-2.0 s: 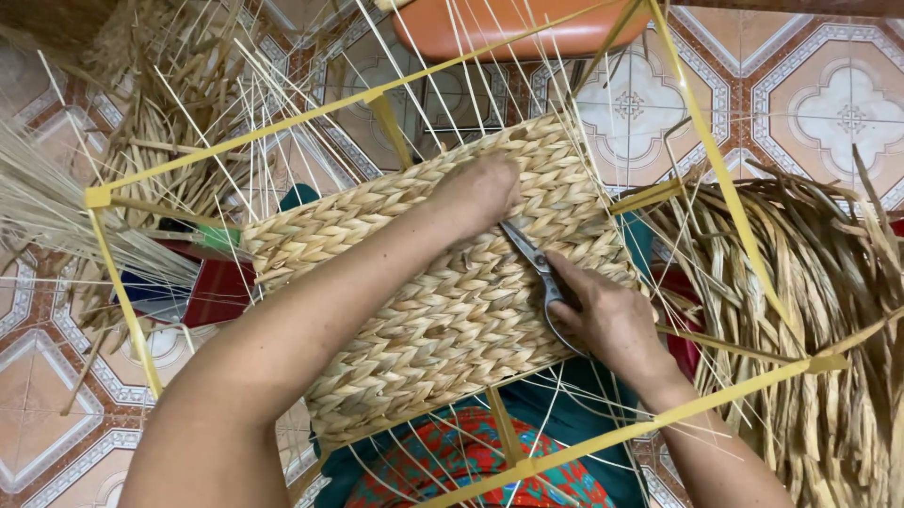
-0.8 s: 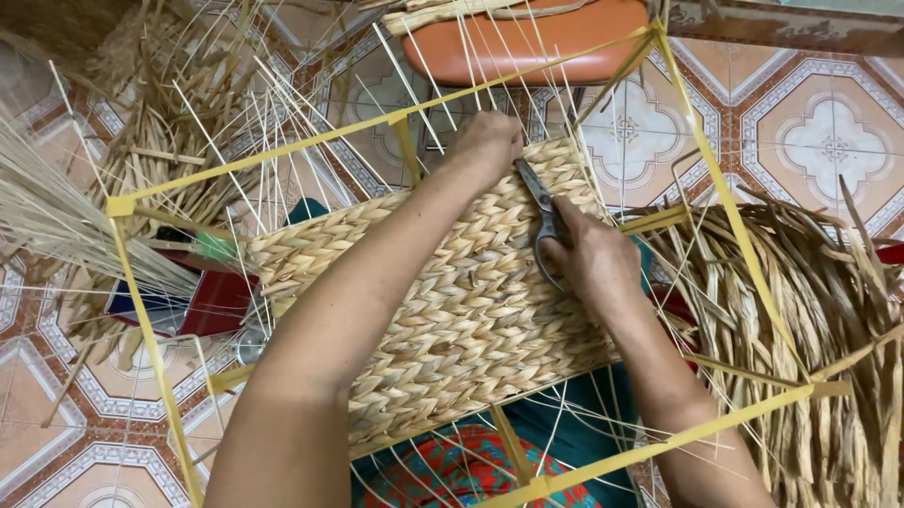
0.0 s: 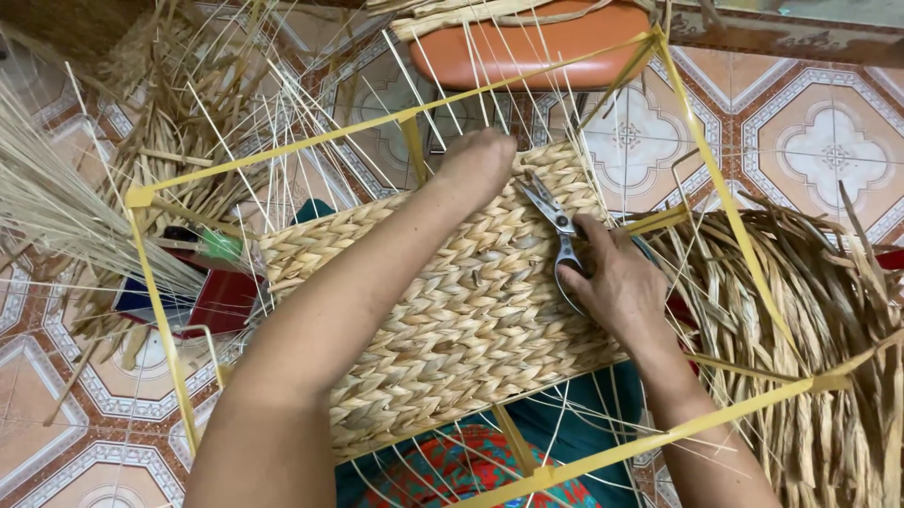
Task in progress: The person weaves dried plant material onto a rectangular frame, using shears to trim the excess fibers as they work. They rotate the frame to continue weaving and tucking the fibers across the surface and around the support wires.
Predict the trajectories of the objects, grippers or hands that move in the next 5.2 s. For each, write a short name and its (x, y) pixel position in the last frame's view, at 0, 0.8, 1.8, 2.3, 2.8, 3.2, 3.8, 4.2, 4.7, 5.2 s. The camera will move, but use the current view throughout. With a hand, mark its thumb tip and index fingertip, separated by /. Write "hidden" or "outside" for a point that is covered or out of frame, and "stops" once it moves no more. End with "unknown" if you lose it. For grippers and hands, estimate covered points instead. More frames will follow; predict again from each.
metal shears with dark handles: (564, 226) (557, 259) (537, 294) (518, 289) (532, 287) (520, 284) (490, 288) (507, 309) (664, 356) (530, 301)
left hand: (499, 161)/(501, 161) (493, 213)/(493, 206) (480, 245)/(470, 243) (472, 245)/(460, 240) (447, 236)/(448, 229) (412, 271)/(396, 245) (428, 248)/(431, 253) (464, 227)/(466, 228) (424, 234)/(417, 227) (431, 222)/(430, 221)
right hand: (562, 270)/(582, 215) (570, 302)/(574, 249) (556, 338)/(544, 278) (534, 334)/(529, 275) (544, 329)/(539, 277) (536, 328)/(532, 270) (512, 327)/(496, 273) (527, 347)/(517, 295) (639, 395)/(676, 330) (548, 344)/(546, 284)

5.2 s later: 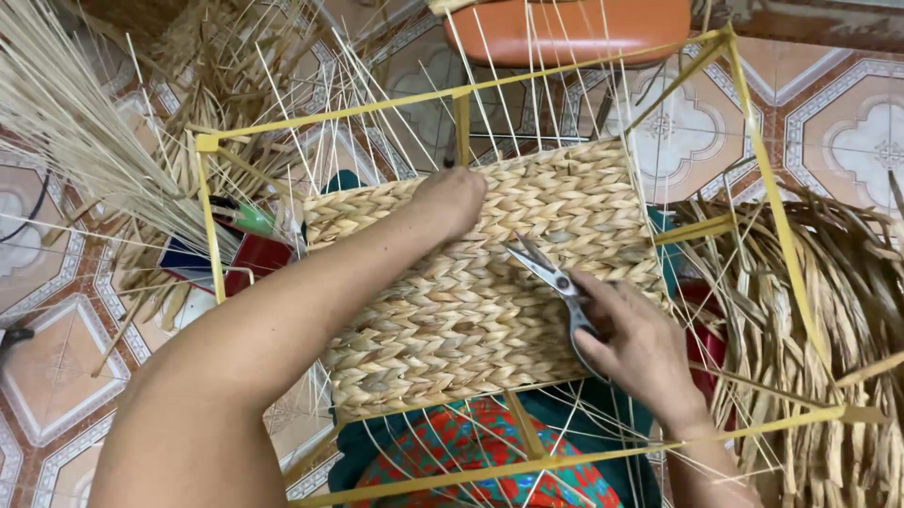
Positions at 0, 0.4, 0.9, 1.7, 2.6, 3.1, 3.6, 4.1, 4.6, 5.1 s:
metal shears with dark handles: (564, 285) (536, 243) (556, 250) (555, 279) (539, 287) (539, 270) (529, 257) (522, 266) (531, 278) (548, 297)
yellow basket frame with woven panel: (483, 278) (488, 274) (490, 274) (491, 278) (488, 282) (481, 293) (474, 290) (460, 285) (465, 282) (466, 276)
left hand: (466, 202)/(465, 201) (491, 210)/(475, 202) (473, 240)/(475, 210) (463, 238)/(460, 222) (447, 241)/(446, 241) (240, 352)/(204, 313) (332, 276)/(328, 253) (323, 275)/(315, 246) (320, 268)/(306, 240) (313, 267)/(315, 243)
right hand: (578, 330)/(582, 269) (550, 284)/(548, 230) (571, 291)/(570, 237) (569, 319)/(559, 263) (552, 320)/(536, 265) (567, 296)/(537, 252) (556, 277)/(523, 246) (541, 288)/(519, 244) (555, 315)/(536, 261) (558, 331)/(547, 280)

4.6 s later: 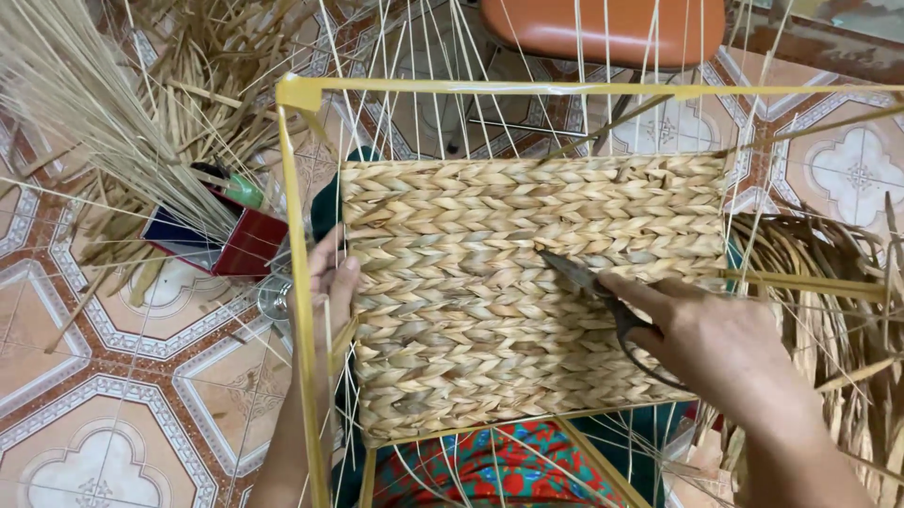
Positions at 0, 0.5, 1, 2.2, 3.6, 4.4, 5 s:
metal shears with dark handles: (600, 291) (605, 309) (611, 309) (599, 311) (580, 295) (565, 289) (638, 310)
yellow basket frame with woven panel: (534, 292) (537, 286) (543, 289) (541, 289) (555, 294) stops
left hand: (356, 264)/(336, 231) (349, 263)/(347, 235) (357, 263)/(352, 235) (355, 268)/(345, 236) (529, 253)/(524, 245) (527, 248)/(525, 239) (553, 266)/(550, 246)
right hand: (627, 332)/(606, 273) (617, 346)/(603, 291) (628, 356)/(613, 291) (616, 360)/(601, 288) (598, 347)/(593, 279) (582, 340)/(580, 279) (652, 362)/(655, 297)

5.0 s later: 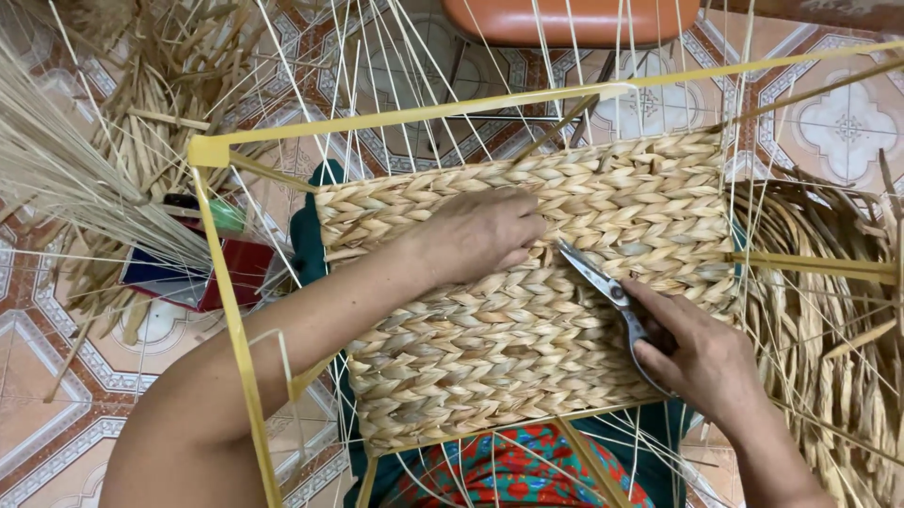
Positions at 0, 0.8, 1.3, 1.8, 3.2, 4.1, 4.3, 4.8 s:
metal shears with dark handles: (617, 294) (586, 287) (563, 329) (542, 330) (426, 268) (396, 253) (422, 246) (426, 265)
left hand: (527, 257)/(521, 237) (524, 236)/(514, 239) (476, 290)/(466, 282) (472, 289)/(459, 285) (343, 238)/(332, 239) (325, 226)/(325, 226) (291, 215)/(297, 212) (329, 216)/(325, 225)
right hand: (636, 345)/(633, 280) (610, 334)/(598, 277) (594, 376)/(563, 312) (569, 376)/(544, 310) (466, 309)/(435, 253) (435, 290)/(399, 233) (456, 291)/(420, 228) (459, 303)/(418, 242)

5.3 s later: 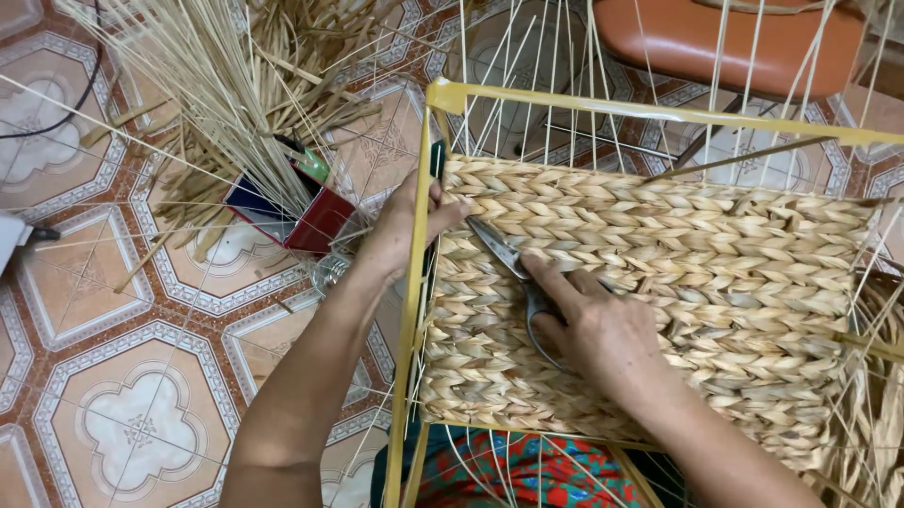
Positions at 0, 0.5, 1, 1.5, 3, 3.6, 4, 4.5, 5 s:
metal shears with dark handles: (523, 272) (634, 283) (614, 362) (547, 373) (593, 401) (595, 401) (585, 402) (566, 404) (617, 364)
yellow basket frame with woven panel: (638, 310) (642, 304) (632, 299) (625, 296) (620, 293) (622, 297) (623, 301) (628, 306) (632, 309)
left hand: (467, 207)/(441, 203) (465, 213)/(439, 204) (392, 298)/(395, 300) (436, 316)/(410, 309) (439, 334)/(416, 310) (500, 384)/(493, 369) (495, 379)/(490, 368) (488, 370)/(484, 366) (462, 360)/(457, 354)
right hand: (538, 322)/(530, 256) (644, 345)/(648, 278) (642, 411)/(627, 343) (574, 412)/(541, 353) (628, 447)/(591, 377) (629, 447)/(598, 386) (614, 445)/(583, 386) (599, 442)/(566, 383) (643, 408)/(631, 349)

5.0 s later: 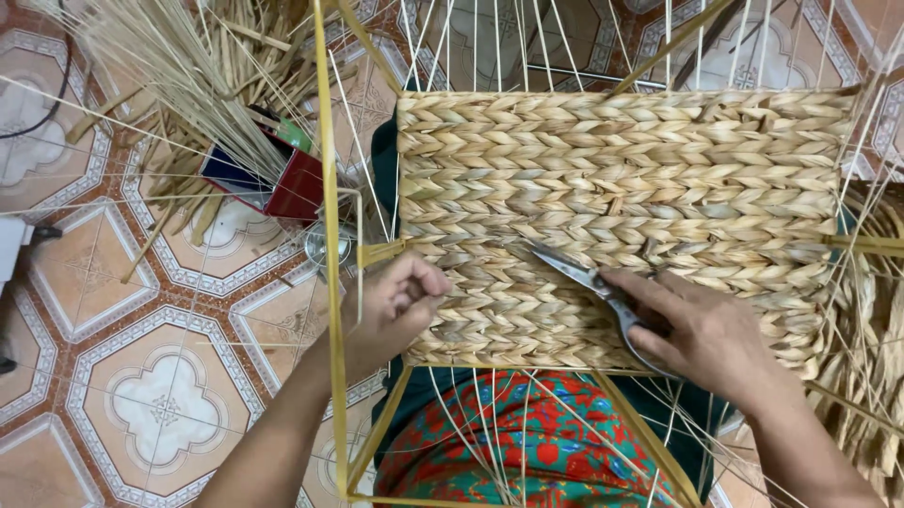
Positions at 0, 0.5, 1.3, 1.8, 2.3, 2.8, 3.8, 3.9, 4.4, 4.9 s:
metal shears with dark handles: (600, 286) (594, 277) (744, 274) (745, 296) (691, 370) (748, 427) (626, 362) (622, 360) (621, 360) (631, 369)
left hand: (438, 298)/(432, 292) (501, 236)/(493, 228) (343, 308)/(345, 281) unknown
right hand: (631, 328)/(612, 268) (626, 319)/(604, 262) (729, 312)/(757, 253) (748, 342)/(767, 283) (713, 419)/(702, 348) (777, 496)/(758, 424) (648, 406)/(616, 342) (646, 404)/(616, 341) (633, 397)/(614, 334) (658, 416)/(628, 347)

